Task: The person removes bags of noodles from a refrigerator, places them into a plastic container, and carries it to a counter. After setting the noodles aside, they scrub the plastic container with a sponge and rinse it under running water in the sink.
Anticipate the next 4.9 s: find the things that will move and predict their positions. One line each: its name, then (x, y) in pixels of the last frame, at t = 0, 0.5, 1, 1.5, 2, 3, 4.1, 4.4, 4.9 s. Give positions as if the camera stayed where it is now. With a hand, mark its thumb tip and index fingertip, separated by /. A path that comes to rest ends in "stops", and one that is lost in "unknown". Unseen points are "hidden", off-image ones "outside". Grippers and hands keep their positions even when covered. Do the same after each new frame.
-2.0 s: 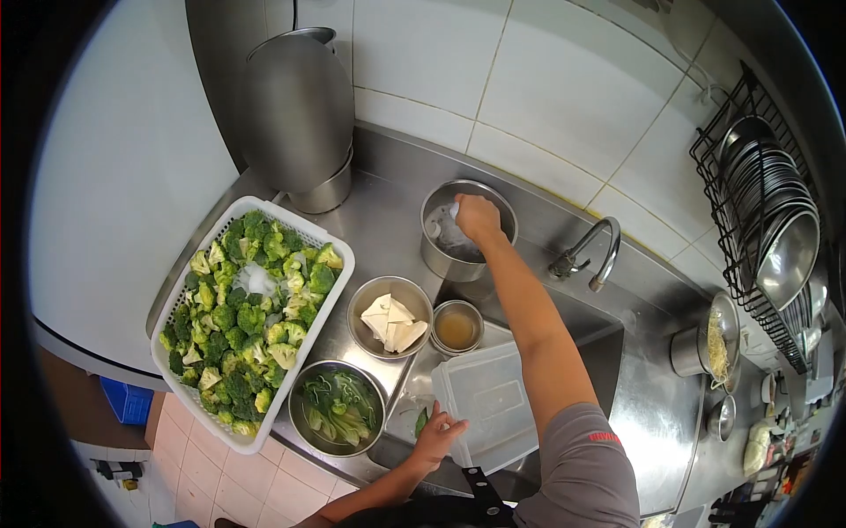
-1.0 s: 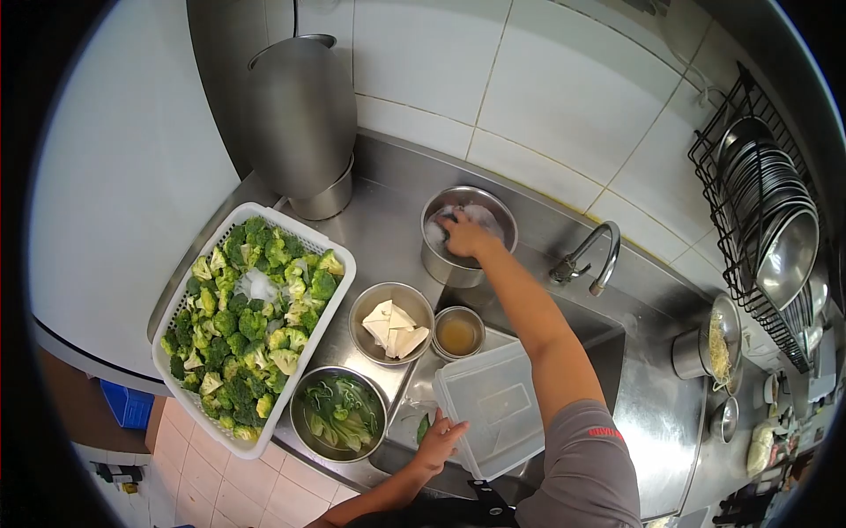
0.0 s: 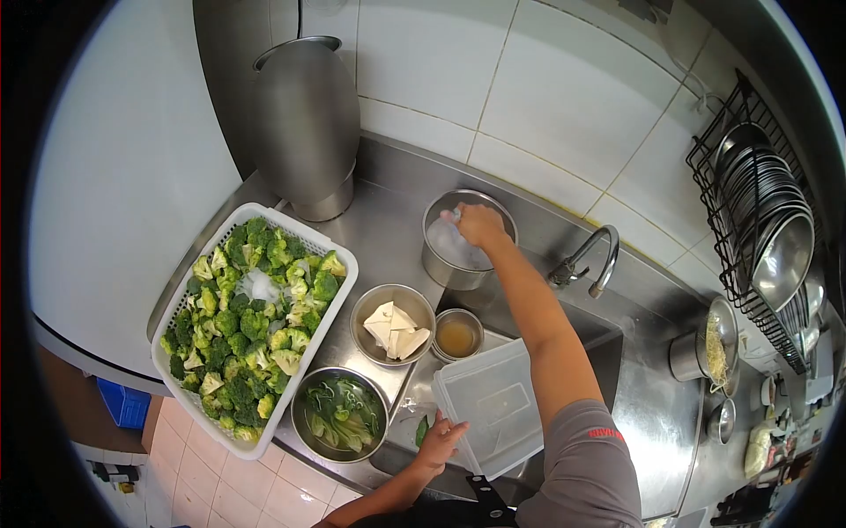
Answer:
translucent plastic container: (496, 407) (494, 397) (526, 393) (544, 397) (542, 383) (566, 395) (558, 378) (558, 381) (546, 398)
blue and green sponge: (452, 216) (464, 230) (541, 342) (569, 362) (513, 406) (499, 362) (477, 358) (490, 341) (557, 356)
left hand: (464, 424)/(466, 428) (459, 411)/(459, 425) (471, 394)/(475, 397) (479, 391)/(481, 391) (466, 384)/(472, 384) (490, 384)/(494, 380) (464, 366)/(482, 362) (476, 374)/(483, 368) (483, 386)/(485, 385)
right hand: (450, 218)/(460, 213) (469, 241)/(460, 218) (546, 350)/(544, 329) (568, 370)/(578, 354) (516, 421)/(509, 399) (489, 374)/(499, 351) (472, 377)/(477, 351) (484, 356)/(485, 333) (548, 371)/(549, 351)

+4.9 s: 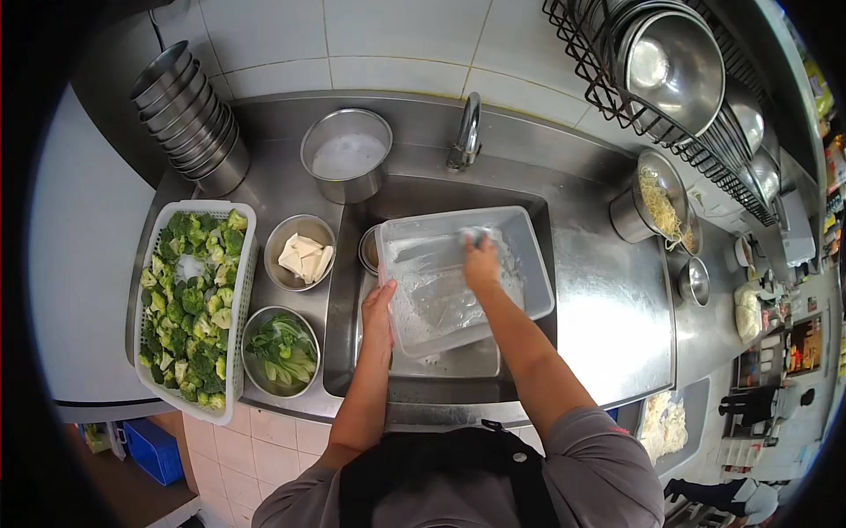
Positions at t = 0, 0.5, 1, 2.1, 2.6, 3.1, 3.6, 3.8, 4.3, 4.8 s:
translucent plastic container: (463, 280) (468, 268) (468, 258) (443, 241) (463, 245) (473, 249) (427, 256) (440, 261) (454, 258) (440, 276)
blue and green sponge: (476, 239) (403, 251) (395, 277) (495, 258) (414, 306) (497, 312) (428, 339) (448, 330) (455, 330) (434, 347)
left hand: (391, 282)/(397, 282) (391, 273)/(396, 266) (383, 257)/(393, 256) (374, 254)/(373, 243) (394, 243)/(395, 238) (405, 239)/(405, 228) (405, 304)/(389, 293) (406, 301)/(393, 285) (409, 306)/(375, 292) (373, 308)/(375, 304)
right hand: (471, 256)/(467, 236) (395, 280)/(394, 247) (389, 284)/(394, 262) (479, 280)/(478, 272) (414, 319)/(410, 301) (500, 326)/(490, 310) (431, 355)/(428, 338) (453, 358)/(441, 340) (464, 351)/(449, 329) (444, 375)/(432, 355)

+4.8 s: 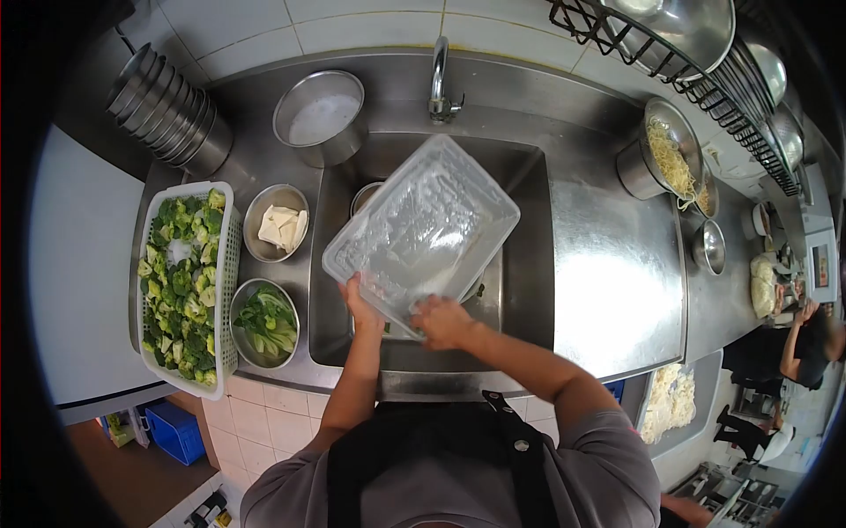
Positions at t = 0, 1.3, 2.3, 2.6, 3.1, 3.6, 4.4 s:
translucent plastic container: (423, 236) (447, 245) (442, 249) (449, 251) (430, 241) (442, 250) (441, 224)
blue and green sponge: (419, 312) (422, 246) (450, 186) (479, 188) (449, 247) (440, 206) (391, 209)
left hand: (352, 273)/(356, 269) (368, 264)/(377, 257) (366, 264)/(381, 256) (372, 266)/(381, 255) (361, 258)/(352, 241) (369, 268)/(363, 248) (366, 246)/(358, 231)
right hand: (430, 341)/(417, 321) (424, 277)/(406, 253) (454, 192)/(450, 181) (467, 199)/(468, 183) (452, 258)/(438, 246) (441, 198)/(451, 198) (382, 211)/(398, 200)

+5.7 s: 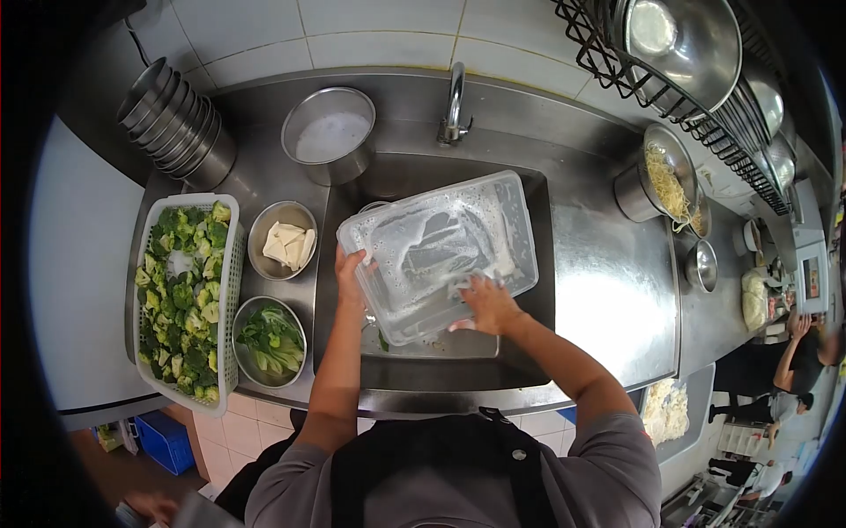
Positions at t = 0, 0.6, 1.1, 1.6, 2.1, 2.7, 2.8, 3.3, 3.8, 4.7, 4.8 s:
translucent plastic container: (439, 255) (447, 246) (422, 244) (436, 250) (434, 268) (438, 271) (448, 274) (443, 270) (463, 274) (463, 317) (458, 309)
blue and green sponge: (464, 286) (477, 317) (433, 329) (475, 313) (399, 335) (489, 248) (474, 231) (480, 248) (412, 305) (504, 283) (491, 264)
left hand: (358, 252)/(353, 232) (382, 286)/(374, 282) (391, 288)/(388, 281) (391, 277)/(391, 266) (369, 303)/(371, 296) (372, 304)/(368, 290) (381, 304)/(378, 290) (373, 293)/(371, 281) (385, 278)/(395, 273) (371, 303)/(397, 320) (387, 338)/(390, 337)
right hand: (453, 329)/(463, 287) (477, 336)/(470, 314) (439, 344)/(429, 328) (485, 321)/(470, 310) (403, 349)/(398, 338) (483, 254)/(482, 244) (467, 238)/(471, 217) (482, 260)/(473, 248) (420, 320)/(405, 308) (517, 298)/(497, 282) (506, 283)/(490, 270)

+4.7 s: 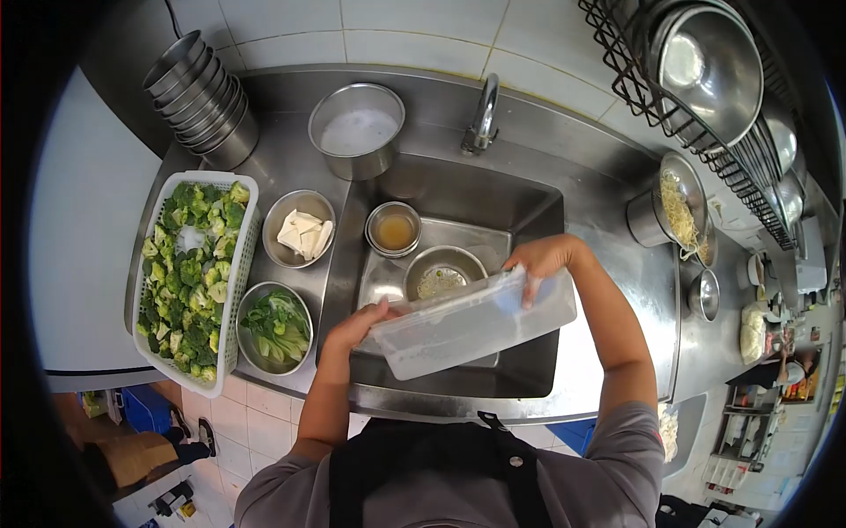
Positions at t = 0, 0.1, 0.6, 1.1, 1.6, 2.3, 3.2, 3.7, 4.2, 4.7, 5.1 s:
translucent plastic container: (473, 322) (470, 314) (424, 289) (412, 276) (460, 228) (475, 264) (520, 236) (510, 248) (483, 268) (499, 250) (490, 255)
blue and green sponge: (517, 293) (506, 274) (350, 127) (349, 130) (432, 244) (493, 225) (476, 274) (473, 277) (561, 219) (473, 269) (482, 270)
left hand: (383, 300)/(406, 319) (397, 336)/(398, 335) (391, 289)/(396, 298) (392, 271)/(386, 288) (416, 241)/(408, 255) (420, 265)/(404, 283) (452, 266)/(451, 261) (438, 253)/(431, 266) (399, 263)/(412, 267) (441, 272)/(437, 274) (426, 260)/(421, 274)
right hand: (529, 308)/(510, 291) (519, 293)/(504, 279) (352, 131)/(350, 119) (358, 137)/(355, 116) (429, 266)/(430, 224) (482, 228)/(491, 216) (464, 278)/(479, 264) (471, 271)/(470, 244) (557, 213)/(544, 208) (456, 278)/(462, 253) (461, 288)/(486, 268)

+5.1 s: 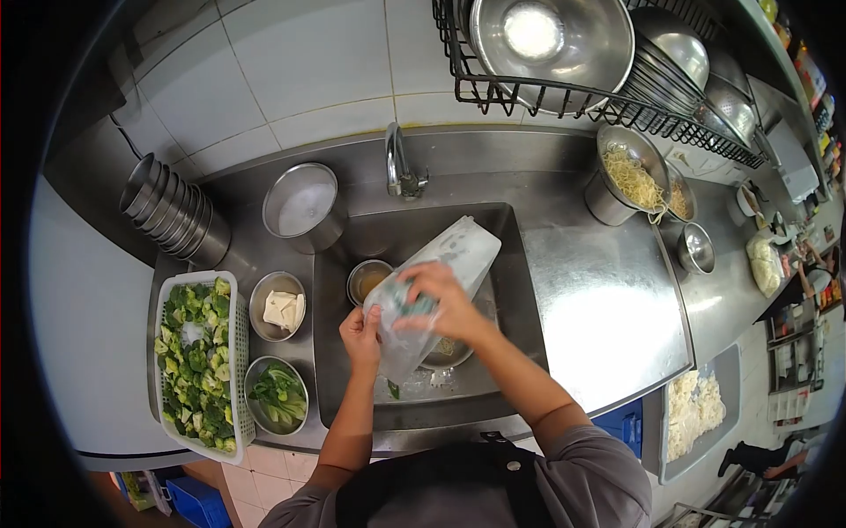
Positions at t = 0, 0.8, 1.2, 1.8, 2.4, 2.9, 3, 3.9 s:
translucent plastic container: (434, 288) (418, 315) (450, 276) (425, 309) (413, 302) (408, 315) (405, 319) (394, 320)
blue and green sponge: (415, 305) (499, 233) (406, 314) (470, 252) (390, 322) (473, 231) (491, 236) (466, 274)
left hand: (375, 308)/(377, 321) (318, 353)/(335, 335) (407, 339)/(398, 326) (368, 323)/(371, 329) (389, 327)/(388, 325) (362, 338)/(358, 352) (347, 329)/(356, 339) (327, 314)/(339, 311)
right hand: (401, 325)/(418, 302) (499, 221)/(483, 220) (410, 320)/(405, 295) (457, 256)/(465, 247) (388, 335)/(375, 321) (464, 226)/(468, 221) (485, 229)/(493, 220) (461, 257)/(468, 258)

